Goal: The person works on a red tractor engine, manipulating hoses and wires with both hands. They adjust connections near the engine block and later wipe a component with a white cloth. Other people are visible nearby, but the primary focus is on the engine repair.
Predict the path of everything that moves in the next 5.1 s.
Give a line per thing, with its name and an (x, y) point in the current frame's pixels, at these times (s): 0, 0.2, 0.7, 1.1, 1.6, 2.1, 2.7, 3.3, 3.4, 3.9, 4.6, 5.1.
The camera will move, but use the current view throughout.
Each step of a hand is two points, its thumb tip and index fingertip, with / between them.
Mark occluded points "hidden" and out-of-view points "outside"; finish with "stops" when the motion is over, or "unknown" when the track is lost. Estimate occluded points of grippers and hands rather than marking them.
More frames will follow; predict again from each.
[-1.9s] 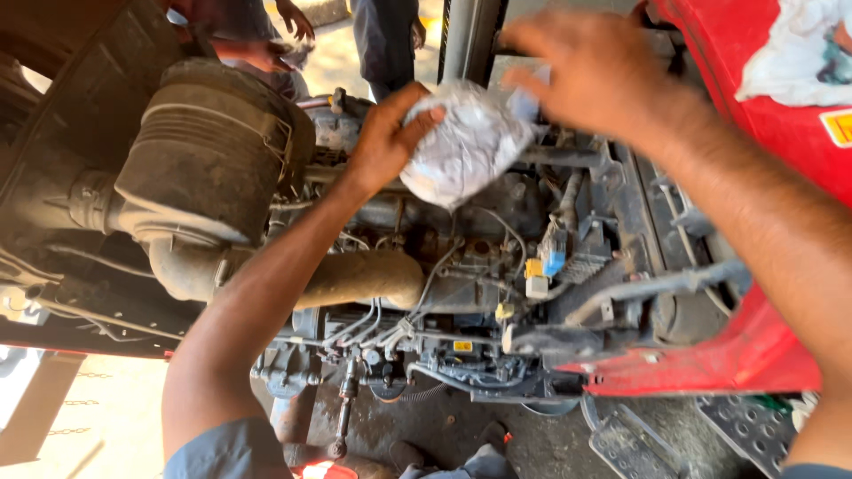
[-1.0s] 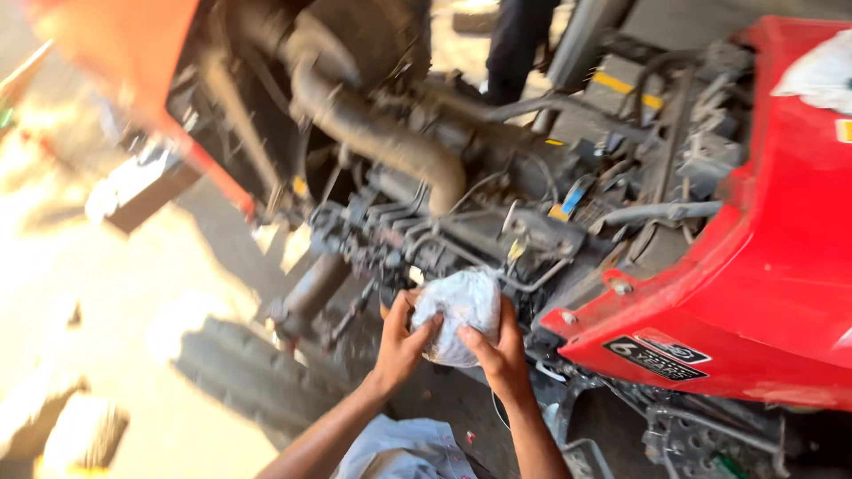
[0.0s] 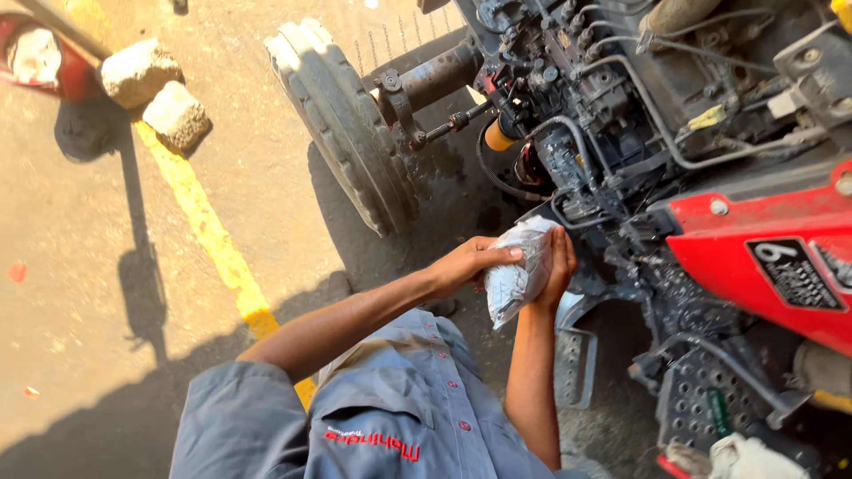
clear plastic bag of rags: (516, 269) (465, 286) (468, 343) (539, 418) (606, 462) (659, 453) outside outside outside outside outside outside
off-white cloth rag: hidden hidden hidden hidden hidden (709, 429) (732, 477) outside outside outside outside outside
left hand: (517, 250)/(520, 266) (459, 266)/(462, 286) (448, 310)/(458, 335) (539, 403)/(552, 412) (616, 441)/(626, 438) (761, 415)/(753, 420) (739, 477)/(745, 469) outside outside (834, 476)/(826, 476) outside outside
right hand: (565, 230)/(547, 234) (518, 249)/(499, 251) (531, 328)/(508, 325) (597, 423)/(572, 386) (626, 472)/(658, 466) outside outside outside outside outside outside outside

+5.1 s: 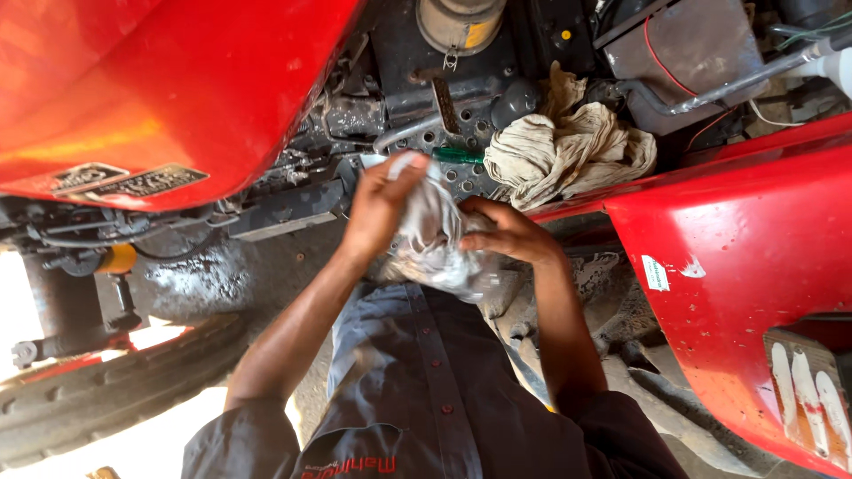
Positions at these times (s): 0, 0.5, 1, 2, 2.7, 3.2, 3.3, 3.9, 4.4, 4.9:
clear plastic bag of rags: (453, 263) (427, 266) (438, 249) (435, 221) (435, 214) (436, 217) (433, 224) (437, 231) (466, 217) (462, 220)
off-white cloth rag: (423, 206) (429, 218) (421, 196) (423, 183) (358, 209) (290, 212) (277, 226) (393, 205) (441, 194) (398, 181)
left hand: (417, 164)/(432, 178) (422, 155)/(455, 162) (427, 174)/(426, 142) (419, 186)/(423, 192) (317, 181)/(317, 201) (194, 188)/(214, 200) (159, 198)/(190, 209) (397, 183)/(398, 166) (415, 206)/(427, 178) (370, 160)/(372, 145)
right hand: (464, 245)/(452, 220) (446, 247)/(438, 220) (447, 202)/(436, 184) (436, 178)/(438, 162) (446, 176)/(443, 166) (446, 184)/(442, 175) (446, 190)/(446, 179) (441, 190)/(447, 177) (470, 188)/(483, 148) (475, 186)/(467, 175)

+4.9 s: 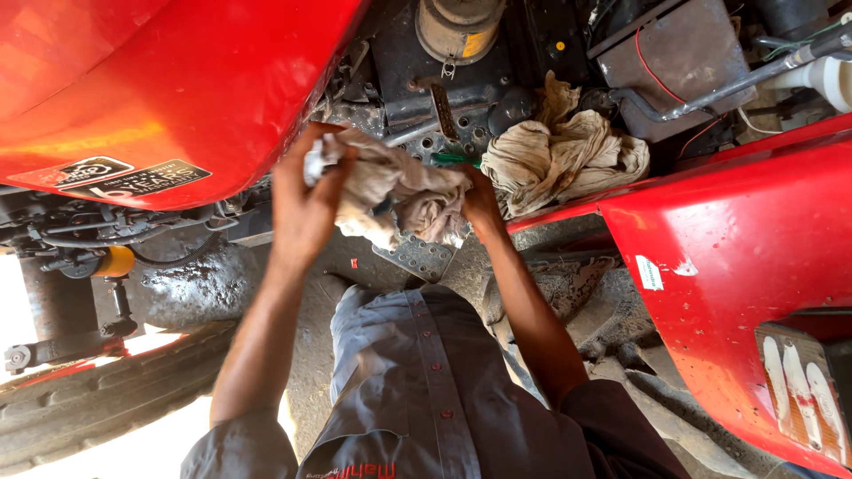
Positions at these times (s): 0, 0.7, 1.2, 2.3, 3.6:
clear plastic bag of rags: (441, 220) (475, 229) (474, 233) (488, 197) outside
off-white cloth rag: (373, 180) (418, 198) (438, 196) (354, 149) (326, 188)
left hand: (342, 161)/(344, 145) (388, 169)/(397, 159) (425, 173)/(423, 151) (342, 164)/(366, 145) (256, 196)/(287, 198)
right hand: (454, 183)/(445, 172) (480, 186)/(470, 175) (478, 189)/(465, 160) (514, 155)/(509, 139) (375, 151)/(369, 144)

